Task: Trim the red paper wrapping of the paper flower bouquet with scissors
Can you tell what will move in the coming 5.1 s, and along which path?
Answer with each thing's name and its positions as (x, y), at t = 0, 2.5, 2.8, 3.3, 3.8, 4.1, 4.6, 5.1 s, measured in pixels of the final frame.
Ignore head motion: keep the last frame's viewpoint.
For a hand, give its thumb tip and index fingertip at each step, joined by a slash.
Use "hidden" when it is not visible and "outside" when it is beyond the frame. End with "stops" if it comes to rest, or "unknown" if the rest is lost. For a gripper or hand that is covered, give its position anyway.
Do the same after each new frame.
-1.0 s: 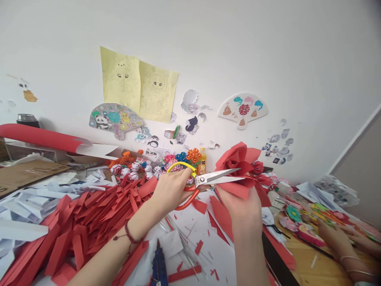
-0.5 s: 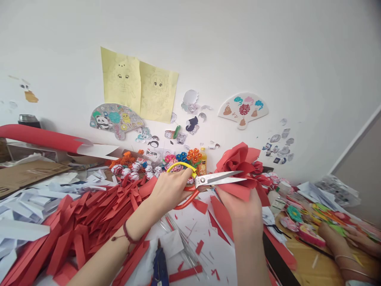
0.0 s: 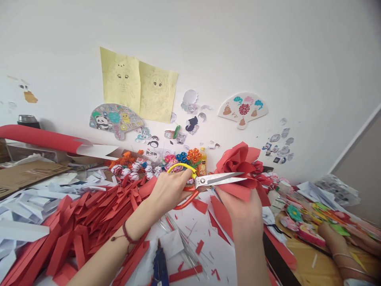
scissors with yellow and orange handles: (202, 181) (204, 183) (205, 183) (206, 185) (205, 182) (206, 183) (188, 161) (140, 136)
paper flower bouquet in red wrapping: hidden (245, 174) (245, 174) (246, 175) (246, 174) (247, 174) (264, 165) (249, 145)
left hand: (190, 183)/(187, 182) (200, 189)/(192, 183) (200, 188)/(193, 184) (198, 190)/(193, 187) (198, 189)/(192, 182) (197, 189)/(191, 183) (192, 170)/(179, 178) (157, 137)/(151, 163)

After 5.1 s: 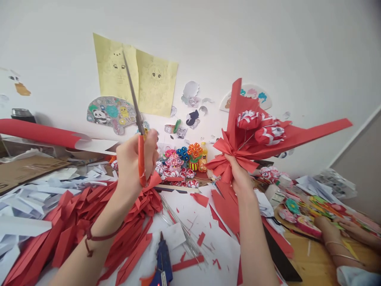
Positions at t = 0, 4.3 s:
scissors with yellow and orange handles: (140, 130) (201, 177)
left hand: (158, 131)/(152, 158) (214, 188)/(200, 201)

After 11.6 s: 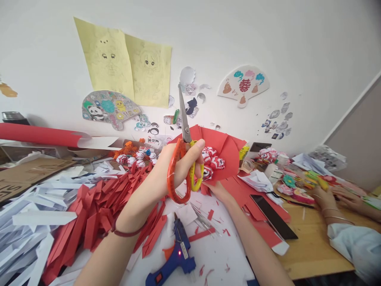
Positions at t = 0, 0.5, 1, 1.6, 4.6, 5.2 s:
scissors with yellow and orange handles: (186, 138) (186, 138) (186, 139) (186, 138) (203, 156) (203, 155)
paper flower bouquet in red wrapping: hidden (215, 161) (214, 160) (214, 159) hidden (262, 140)
left hand: (210, 139)/(204, 166) (206, 139)/(202, 167) (207, 142)/(203, 170) (207, 143)/(202, 174) (209, 159)/(201, 166) (208, 159)/(197, 168)

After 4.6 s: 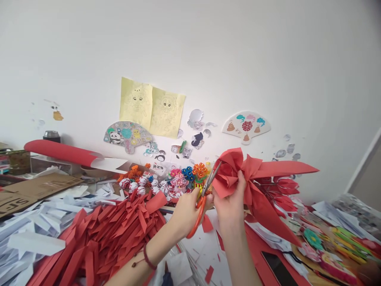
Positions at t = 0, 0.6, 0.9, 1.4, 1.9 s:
paper flower bouquet in red wrapping: hidden (262, 186) (261, 186) (249, 178) (250, 178)

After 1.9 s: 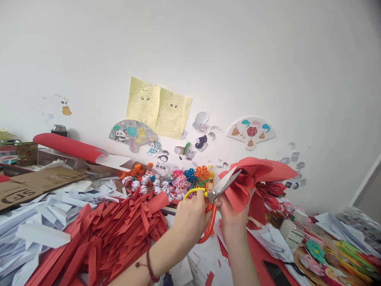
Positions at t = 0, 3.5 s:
scissors with yellow and orange handles: (214, 194) (203, 182)
paper flower bouquet in red wrapping: (257, 184) (270, 189)
left hand: (212, 202)/(202, 201) (207, 191)/(196, 197)
right hand: (246, 179)/(232, 178) (253, 175)/(246, 171)

